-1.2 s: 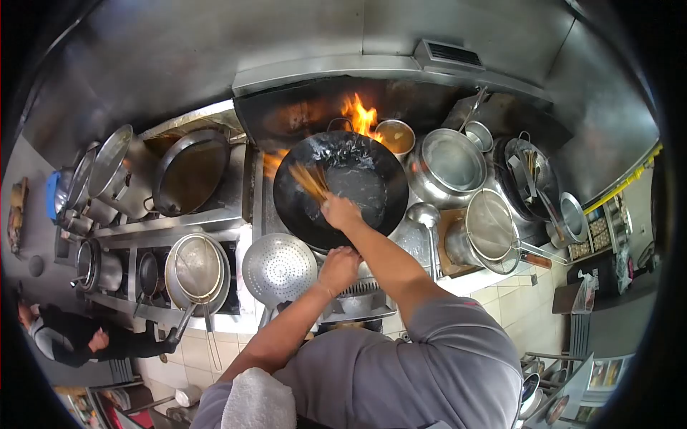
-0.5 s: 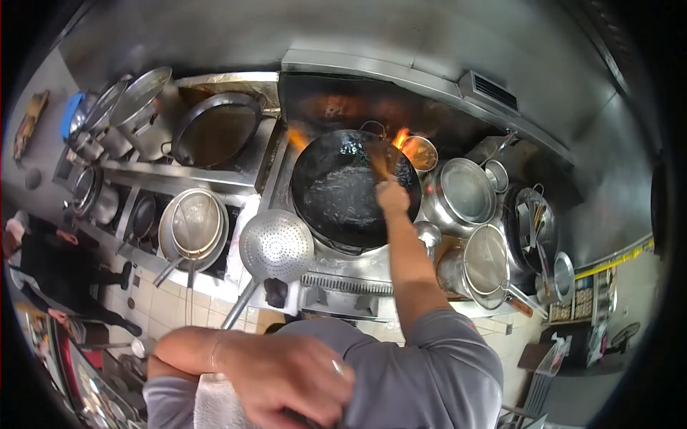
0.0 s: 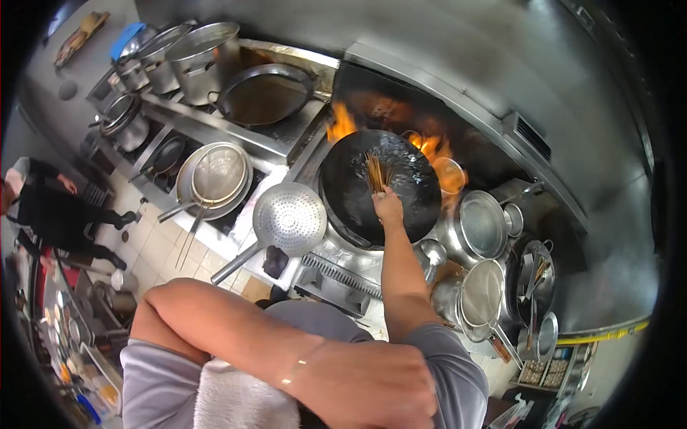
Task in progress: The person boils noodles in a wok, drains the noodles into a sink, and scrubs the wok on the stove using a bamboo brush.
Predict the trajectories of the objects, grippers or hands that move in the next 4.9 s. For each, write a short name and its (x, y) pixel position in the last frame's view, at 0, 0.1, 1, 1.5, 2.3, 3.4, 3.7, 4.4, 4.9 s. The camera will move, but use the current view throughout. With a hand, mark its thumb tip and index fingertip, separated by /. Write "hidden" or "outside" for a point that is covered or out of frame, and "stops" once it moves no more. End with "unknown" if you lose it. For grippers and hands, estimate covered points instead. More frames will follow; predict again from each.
bamboo wok brush: (377, 178) (364, 176) (343, 196) (360, 202) (376, 207) (390, 220) (394, 215) (402, 184) (362, 162)
left hand: outside/(399, 426) outside (306, 274)/(308, 271) (330, 265)/(343, 252) (360, 242)/(352, 243) (308, 244)/(317, 232) (290, 246)/(297, 235) (249, 236)/(254, 222) (242, 244)/(247, 229)
right hand: (374, 196)/(384, 187) (365, 196)/(375, 187) (364, 215)/(366, 203) (375, 211)/(376, 207) (390, 218)/(395, 213) (392, 218)/(401, 219) (401, 218)/(407, 217) (408, 206)/(411, 207) (359, 179)/(368, 176)

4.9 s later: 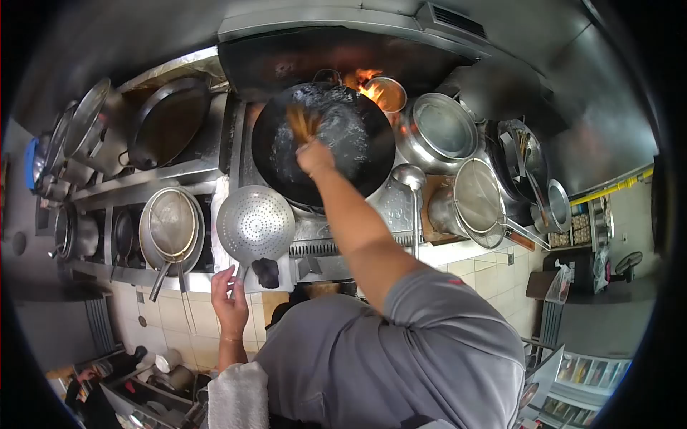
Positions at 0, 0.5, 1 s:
bamboo wok brush: (303, 129) (345, 157) (361, 144)
left hand: (238, 281)/(233, 266) (241, 267)/(237, 251) (233, 273)/(229, 257)
right hand: (308, 147)/(316, 137) (369, 165)/(375, 158) (375, 153)/(377, 150)

